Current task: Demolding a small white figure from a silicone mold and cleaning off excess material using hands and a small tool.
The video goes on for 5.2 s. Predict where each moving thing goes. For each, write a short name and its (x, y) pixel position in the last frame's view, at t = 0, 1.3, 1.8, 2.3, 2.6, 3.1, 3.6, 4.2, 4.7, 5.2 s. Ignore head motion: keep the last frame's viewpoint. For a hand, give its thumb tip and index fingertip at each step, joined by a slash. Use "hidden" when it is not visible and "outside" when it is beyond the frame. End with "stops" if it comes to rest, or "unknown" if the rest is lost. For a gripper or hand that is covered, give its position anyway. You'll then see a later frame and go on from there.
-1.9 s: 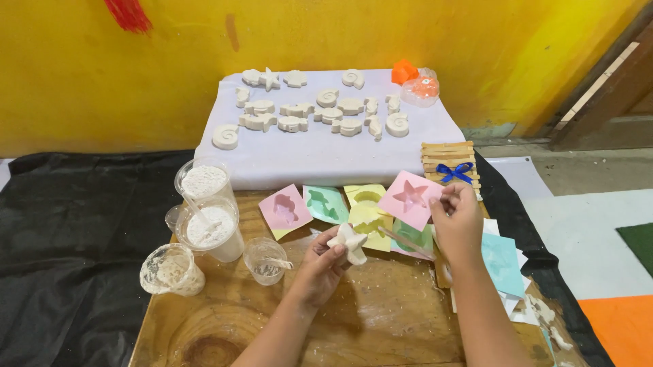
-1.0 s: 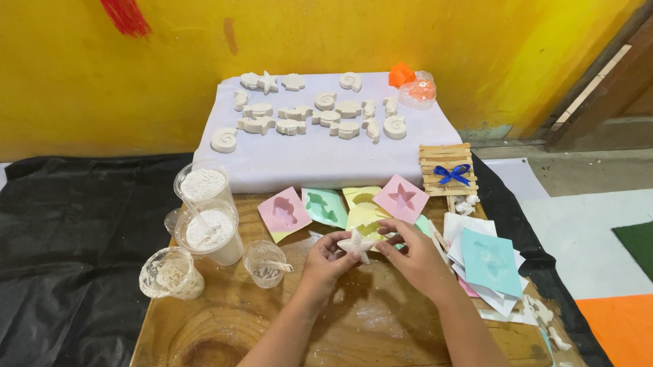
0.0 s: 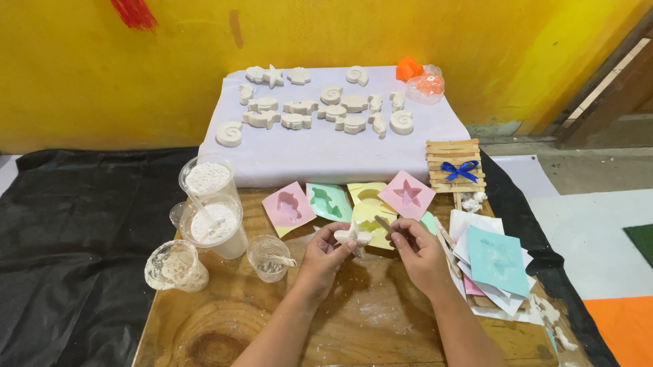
white plaster starfish figure: (353, 238) (357, 241) (359, 243) (360, 246) (362, 249) (363, 250) (362, 251) (362, 248) (365, 252) (364, 253)
small wooden stick tool: (391, 228) (386, 235) (382, 239) stops
left hand: (355, 250)/(347, 228) (356, 246)/(356, 231) (356, 248)/(358, 231) (356, 249)/(358, 233) (359, 254)/(362, 236) (359, 255)/(362, 238) (357, 255)/(361, 236) (360, 257)/(362, 238) stops
right hand: (397, 236)/(389, 231) (391, 240)/(385, 234) (383, 240)/(379, 241) stops

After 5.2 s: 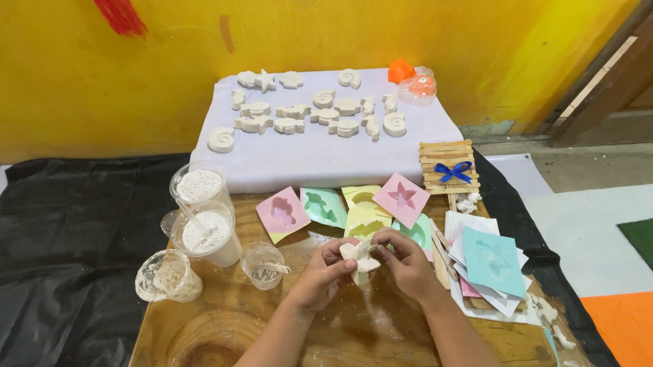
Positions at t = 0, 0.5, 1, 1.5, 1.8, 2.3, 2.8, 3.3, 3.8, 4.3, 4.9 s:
small wooden stick tool: (374, 248) (375, 245) (377, 244) (372, 252) (374, 250) (375, 254) (376, 265) stops
right hand: (375, 246)/(371, 249) (377, 246)/(371, 248) (380, 245)/(373, 248) (373, 251)/(370, 257) (374, 249)/(370, 255) (380, 250)/(377, 259) (377, 258)/(377, 264) (379, 258)/(382, 267) (379, 259)/(383, 268) (383, 256)/(384, 262) (378, 256)/(379, 264)

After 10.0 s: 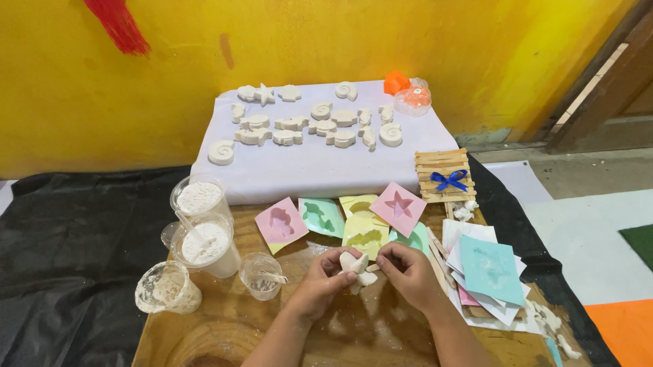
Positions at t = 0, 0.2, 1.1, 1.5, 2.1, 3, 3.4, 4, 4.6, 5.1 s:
white plaster starfish figure: (357, 270) (355, 267) (355, 265) (354, 264) (354, 261) (350, 258) (351, 259) (352, 257) (352, 258) (357, 261)
small wooden stick tool: (374, 267) (395, 245) (378, 263) (380, 265) (394, 251) (370, 254) (371, 254) (368, 257) (369, 254) (389, 250)
left hand: (357, 276)/(360, 256) (354, 273)/(357, 253) (358, 274)/(357, 256) (360, 274)/(358, 255) (356, 270)/(353, 252) (343, 255)/(352, 246) (345, 257)/(354, 250) (345, 257)/(354, 251) (345, 257)/(353, 251) (352, 262)/(361, 250)
right hand: (379, 256)/(378, 266) (392, 253)/(385, 254) (373, 261)/(374, 272) (371, 265)/(371, 272) (382, 252)/(381, 252) (375, 256)/(371, 255) (375, 257)/(371, 262) (372, 259)/(369, 263) (374, 257)/(369, 261) (365, 268)/(369, 252)

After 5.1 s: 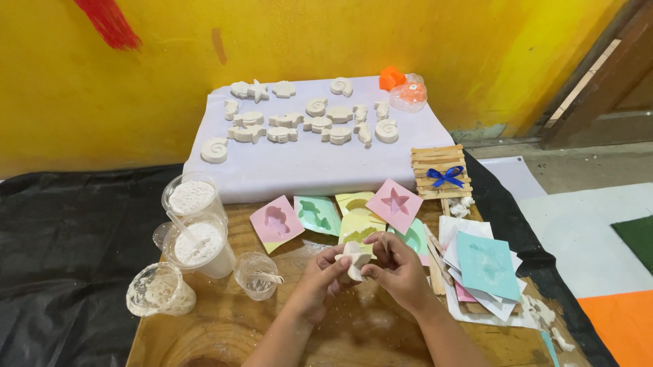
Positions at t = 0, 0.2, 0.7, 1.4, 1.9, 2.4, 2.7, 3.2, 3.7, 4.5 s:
white plaster starfish figure: (354, 259) (355, 260) (354, 257) (354, 251) (347, 252) (348, 253) (340, 246) stops
small wooden stick tool: (387, 248) (390, 251) (396, 244) (395, 243) (378, 251) (365, 263) (364, 258) (360, 260) (364, 258) (360, 254)
left hand: (349, 261)/(358, 248) (351, 262)/(358, 251) (352, 262)/(354, 246) (346, 258)/(351, 240) (345, 258)/(347, 238) (344, 260)/(352, 240) (338, 252)/(340, 233) (339, 253)/(342, 232) (337, 252)/(342, 233) (334, 250)/(338, 235)
right hand: (362, 266)/(366, 250) (367, 260)/(366, 257) (382, 242)/(378, 254) (375, 240)/(367, 241) (379, 247)/(382, 267) (367, 257)/(371, 273) (369, 256)/(368, 267) (365, 257)/(361, 264) (369, 256)/(370, 266) (366, 256)/(366, 260)

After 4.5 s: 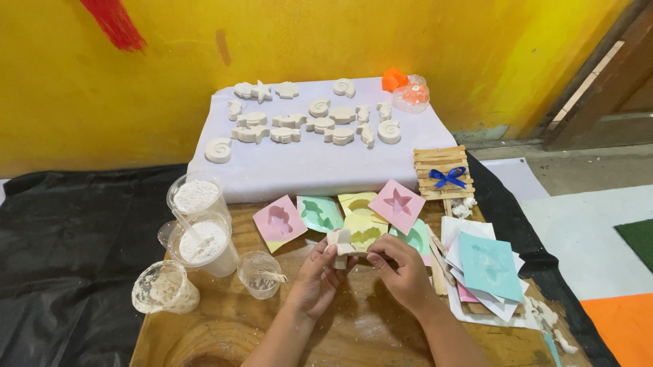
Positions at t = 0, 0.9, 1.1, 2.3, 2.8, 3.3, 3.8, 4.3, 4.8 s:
left hand: (336, 250)/(340, 235) (338, 249)/(344, 237) (335, 249)/(342, 237) (338, 249)/(344, 236) (336, 249)/(341, 235) (346, 258)/(349, 234) (350, 258)/(347, 235) (337, 248)/(329, 238) (340, 248)/(334, 238)

